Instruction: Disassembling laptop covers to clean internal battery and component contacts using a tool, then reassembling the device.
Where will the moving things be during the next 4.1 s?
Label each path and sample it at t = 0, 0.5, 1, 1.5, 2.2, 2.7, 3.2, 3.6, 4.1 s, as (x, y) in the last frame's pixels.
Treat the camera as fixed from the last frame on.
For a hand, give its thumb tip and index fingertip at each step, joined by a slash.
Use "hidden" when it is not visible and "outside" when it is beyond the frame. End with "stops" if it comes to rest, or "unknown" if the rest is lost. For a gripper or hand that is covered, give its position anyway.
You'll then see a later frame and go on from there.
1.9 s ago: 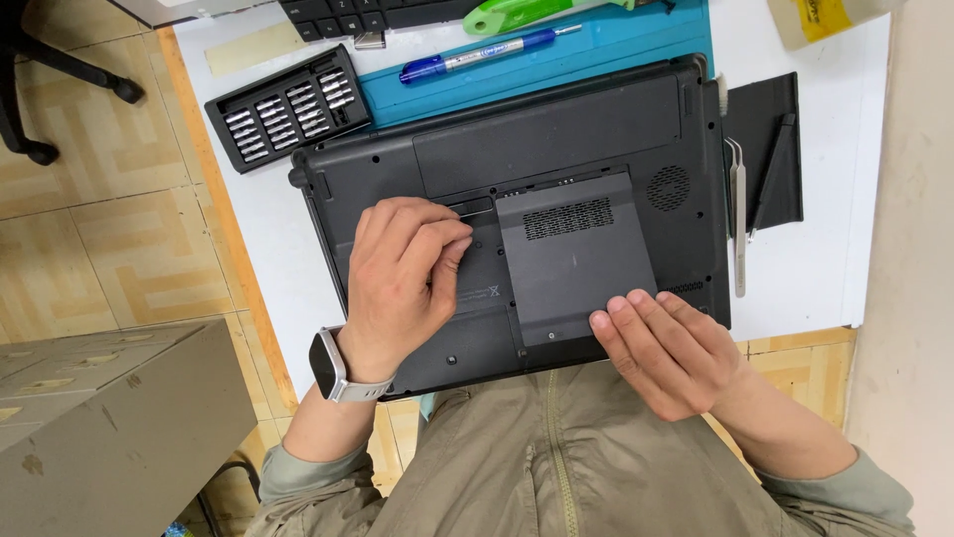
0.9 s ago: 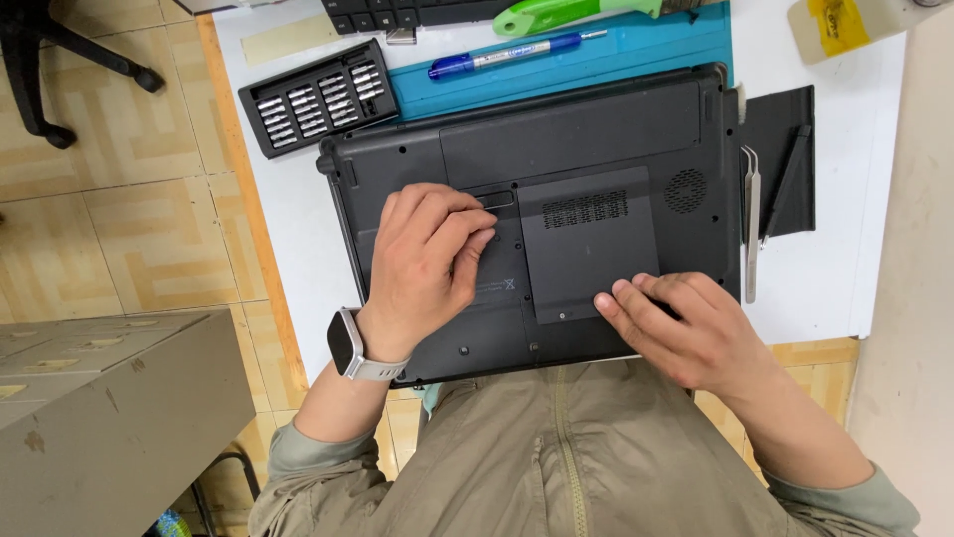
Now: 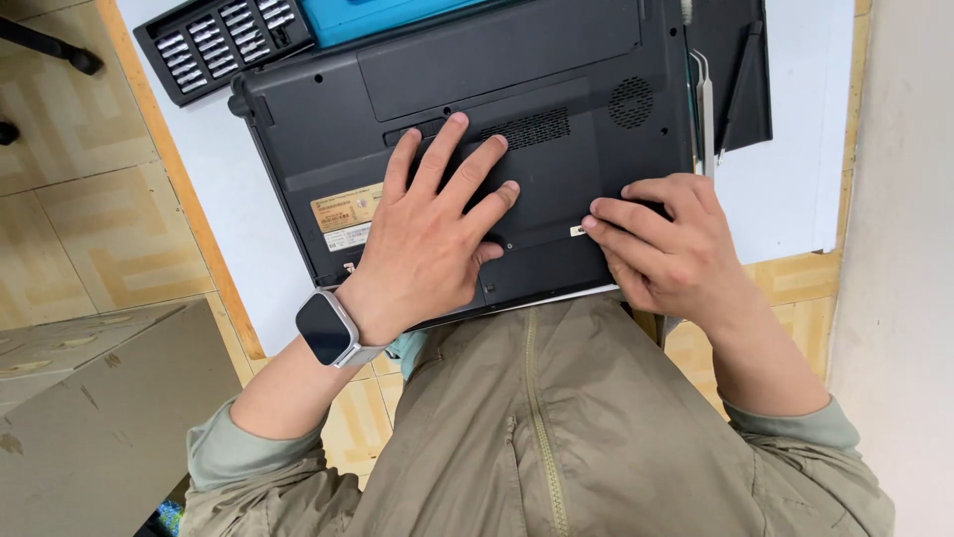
black precision screwdriver: (738, 88) (738, 88) (738, 88) (738, 88) (744, 81) (749, 137) (626, 200) (544, 221) (522, 246)
left hand: (492, 252)/(512, 188) (504, 247)/(538, 199) (510, 255)/(526, 191) (521, 249)/(523, 197) (526, 241)/(524, 203) (538, 251)/(516, 201) (481, 265)/(521, 199) (486, 255)/(501, 187) (486, 256)/(502, 187)
right hand: (602, 226)/(586, 223) (592, 226)/(595, 213) (604, 201)/(597, 214) (782, 137)/(774, 115) (748, 88)/(743, 109) (690, 183)/(713, 128) (590, 234)/(679, 168) (540, 241)/(604, 208) (525, 254)/(567, 241)

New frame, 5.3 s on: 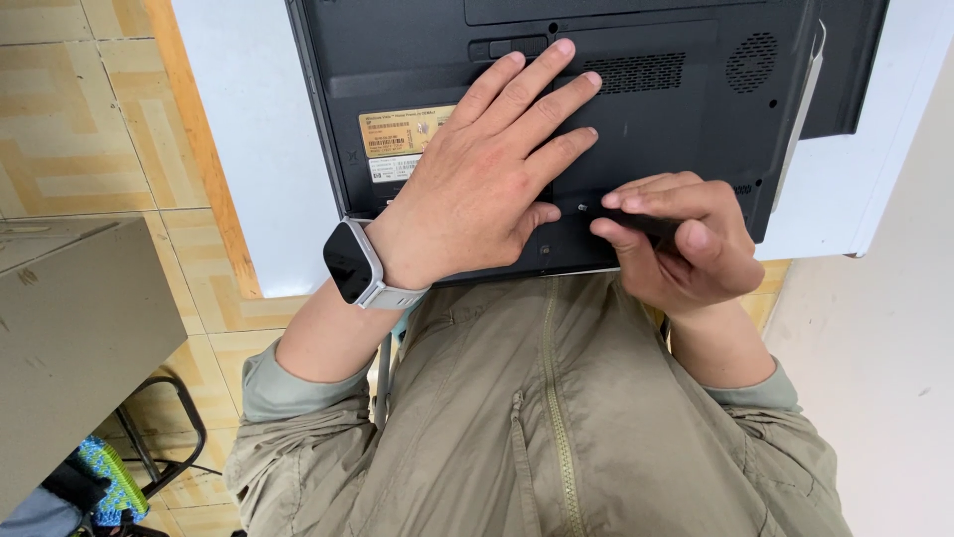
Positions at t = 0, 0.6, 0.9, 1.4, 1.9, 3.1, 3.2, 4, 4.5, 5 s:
black precision screwdriver: (644, 224) (643, 232) (647, 228) (648, 228) (660, 224) (646, 245) (654, 229) (640, 213) (642, 227) (784, 203)
left hand: (550, 214)/(590, 133) (552, 202)/(588, 138) (558, 209)/(591, 137) (559, 214)/(592, 138) (573, 207)/(595, 132) (561, 201)/(591, 134) (561, 203)/(590, 135) (559, 203)/(590, 133) (555, 205)/(587, 135) (570, 205)/(593, 134)
right hand: (603, 221)/(689, 239) (610, 218)/(693, 248) (629, 229)/(698, 243) (596, 227)/(698, 247) (605, 225)/(698, 250) (614, 224)/(683, 251) (598, 236)/(688, 242) (608, 231)/(685, 225) (604, 220)/(677, 229) (741, 208)/(870, 215)

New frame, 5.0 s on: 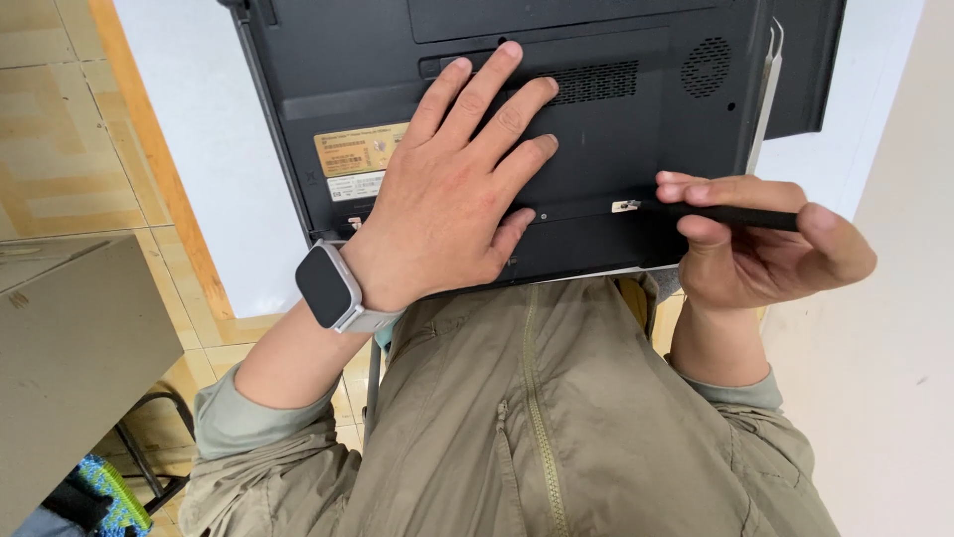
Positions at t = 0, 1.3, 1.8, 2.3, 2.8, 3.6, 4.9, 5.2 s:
black precision screwdriver: (726, 215) (715, 220) (690, 220) (699, 218) (709, 223) (686, 220) stops
left hand: (533, 216)/(548, 147) (596, 216)/(624, 139) (591, 210)/(617, 140) (596, 208)/(614, 146) stops
right hand: (696, 217)/(811, 224) (682, 219)/(781, 218) (659, 227)/(747, 217) (648, 219)/(759, 217) (660, 222)/(776, 227) (661, 209)/(734, 216) (658, 210)/(739, 218) (657, 218)/(735, 227)

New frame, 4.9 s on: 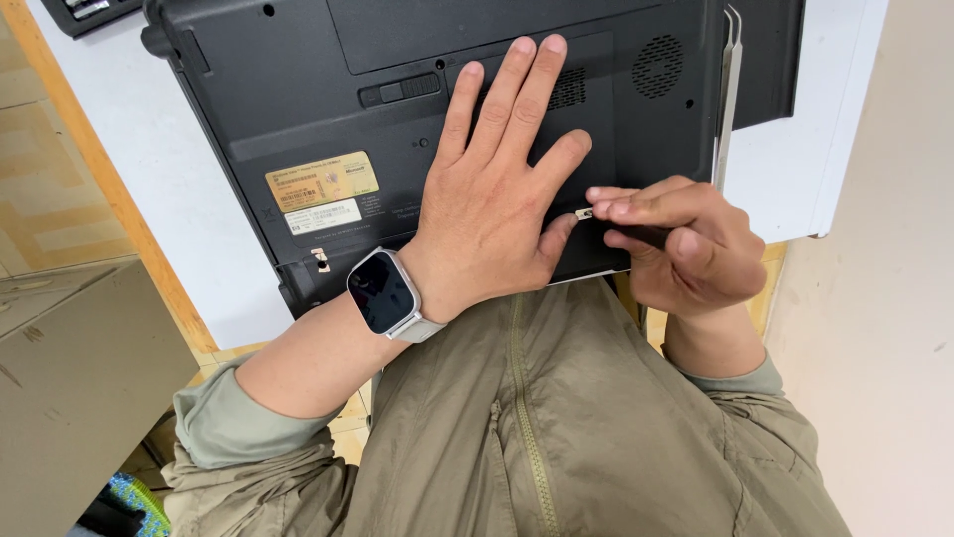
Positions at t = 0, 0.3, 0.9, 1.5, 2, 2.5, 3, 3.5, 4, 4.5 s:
black precision screwdriver: (641, 233) (646, 233) (642, 238) (652, 233) (652, 223) (664, 231) (657, 221) (649, 224) (646, 244) (655, 238)
left hand: (562, 215)/(571, 158) (561, 216)/(572, 159) (570, 208)/(578, 118) (569, 208)/(577, 118) (498, 201)/(543, 130) (498, 196)/(536, 126) (502, 198)/(545, 170) (579, 273)/(614, 212) (603, 279)/(594, 288) (597, 275)/(592, 290)
right hand: (619, 218)/(684, 232) (618, 226)/(684, 239) (659, 225)/(668, 240) (613, 231)/(695, 244) (650, 215)/(696, 232) (626, 217)/(712, 250) (655, 226)/(704, 228) (659, 209)/(697, 225) (626, 253)/(631, 262) (628, 235)/(672, 263)

